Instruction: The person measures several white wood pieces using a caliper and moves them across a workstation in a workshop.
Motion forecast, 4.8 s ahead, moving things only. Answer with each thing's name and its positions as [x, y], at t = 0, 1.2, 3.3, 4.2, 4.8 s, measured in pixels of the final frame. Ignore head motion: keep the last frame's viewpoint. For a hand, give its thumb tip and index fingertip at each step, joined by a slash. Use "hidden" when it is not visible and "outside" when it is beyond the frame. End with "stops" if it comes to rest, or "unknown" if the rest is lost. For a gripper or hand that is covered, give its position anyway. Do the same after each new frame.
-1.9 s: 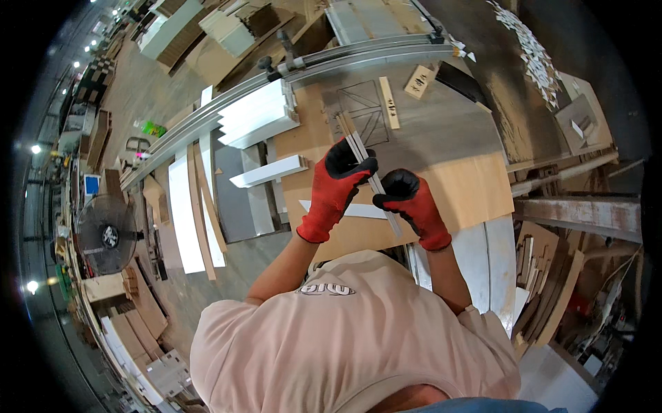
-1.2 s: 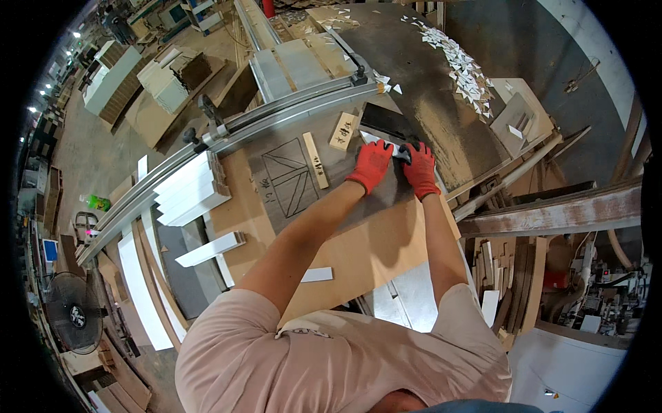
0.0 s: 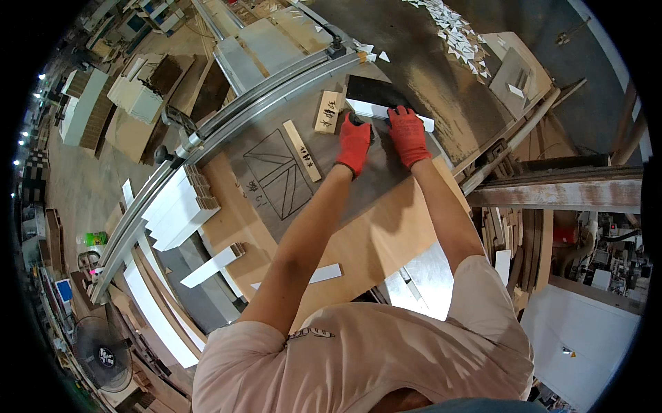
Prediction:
left hand: [365, 123]/[360, 120] [255, 92]/[239, 95] [255, 93]/[238, 91] [261, 97]/[244, 95] [261, 99]/[243, 97]
right hand: [392, 123]/[391, 112] [384, 119]/[386, 114] [382, 116]/[382, 109] [386, 122]/[389, 117] [399, 137]/[423, 115]

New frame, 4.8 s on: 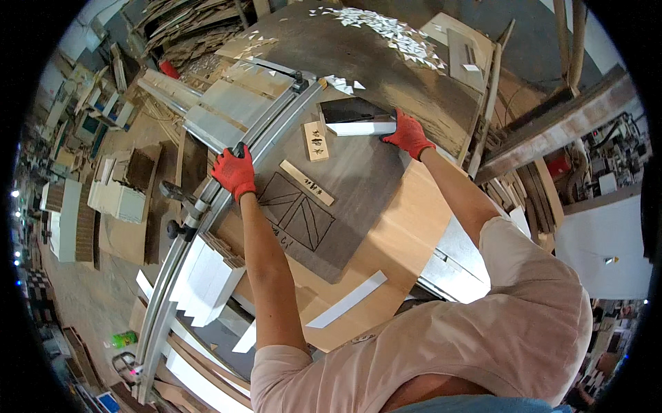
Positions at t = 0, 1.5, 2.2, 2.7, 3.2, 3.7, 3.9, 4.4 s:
bundle of white wood strips: [363, 128] [515, 276] [513, 277] hidden hidden hidden hidden hidden
white angle-cut wood strips: [348, 300] [348, 300] [348, 300] [348, 300] [339, 301] [257, 332] [254, 317] [253, 313]
sliding saw table with metal fence: [326, 217] [309, 185] [365, 175] [346, 200] [336, 212] stops
left hand: [245, 146]/[227, 150] [233, 135]/[215, 142] [273, 123]/[255, 120] [259, 132]/[243, 116] [232, 334]/[209, 330] [315, 340]/[300, 339] [312, 330]/[294, 331] [312, 330]/[294, 330]
right hand: [383, 138]/[397, 110] [508, 284]/[516, 283] [503, 282]/[518, 282] [503, 256]/[515, 254] [353, 292]/[342, 281] [286, 323]/[271, 317] [265, 313]/[247, 308] [261, 307]/[246, 305]

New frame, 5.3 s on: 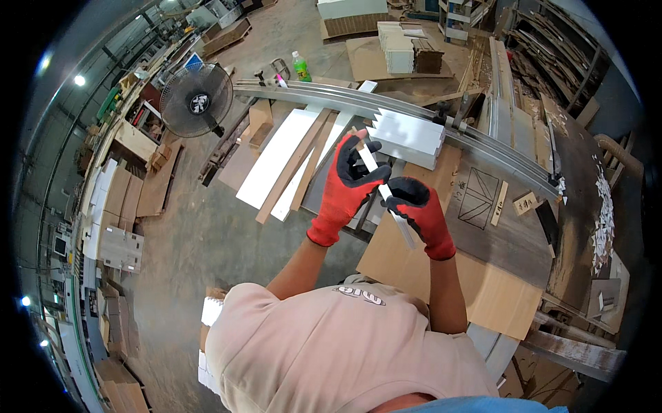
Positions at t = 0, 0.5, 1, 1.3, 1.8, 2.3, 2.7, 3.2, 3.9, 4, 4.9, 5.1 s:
white angle-cut wood strips: [383, 188] [381, 192] [389, 201] [391, 203] [387, 202] [382, 195] [383, 199] [381, 206] [389, 208] [390, 208] [405, 215] [407, 211]
left hand: [382, 176]/[362, 136] [374, 167]/[362, 142] [366, 156]/[359, 138] [370, 158]/[362, 137] [369, 157]/[360, 132] [373, 161]/[348, 123] [370, 161]/[346, 124] [363, 153]/[359, 133] [372, 159]/[367, 138] [372, 157]/[367, 136] [392, 162]/[388, 141] [392, 161]/[385, 138]
right hand: [394, 207]/[392, 187] [402, 240]/[398, 217] [407, 261]/[402, 225] [406, 262]/[404, 227] [394, 248]/[397, 227] [394, 248]/[396, 229] [392, 247]/[396, 227] [393, 268]/[393, 236] [399, 270]/[399, 236] [399, 270]/[399, 237] [401, 275]/[404, 244] [404, 262]/[408, 236]

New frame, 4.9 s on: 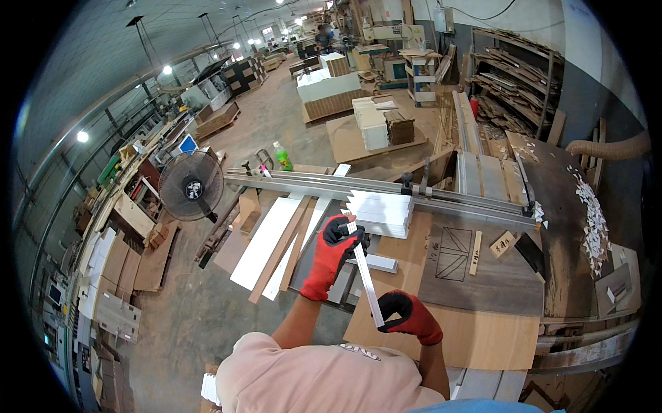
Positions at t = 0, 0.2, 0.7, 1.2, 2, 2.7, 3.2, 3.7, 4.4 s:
white angle-cut wood strips: [366, 276] [368, 272] [367, 265] [373, 252] [395, 268] [401, 266] [395, 265] [502, 282] [529, 271]
left hand: [358, 235]/[353, 217] [358, 234]/[350, 215] [363, 237]/[353, 212] [374, 238]/[341, 194] [399, 257]/[382, 214] [404, 251]/[403, 228] [398, 248]/[396, 228] [460, 300]/[470, 283] [520, 272]/[524, 268]
right hand: [381, 332]/[380, 304] [382, 319]/[383, 297] [377, 307]/[383, 296] [384, 300]/[390, 287] [394, 293]/[401, 283] [398, 292]/[404, 280] [394, 291]/[401, 283] [494, 302]/[507, 288] [536, 287]/[550, 281]

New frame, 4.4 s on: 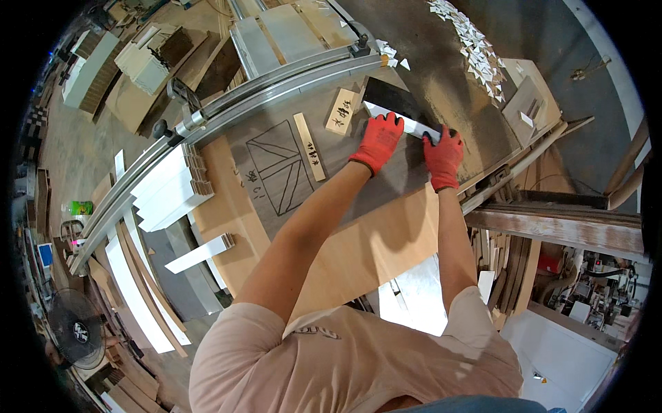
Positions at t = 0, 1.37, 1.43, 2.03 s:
sliding saw table with metal fence: [316, 183] [333, 183] [334, 184] [300, 194]
left hand: [393, 131]/[396, 123] [275, 91]/[258, 83] [275, 90]/[258, 82] [262, 89]/[245, 83]
right hand: [425, 138]/[442, 125] [407, 132]/[407, 125] [407, 132]/[407, 126] [395, 129]/[398, 123]

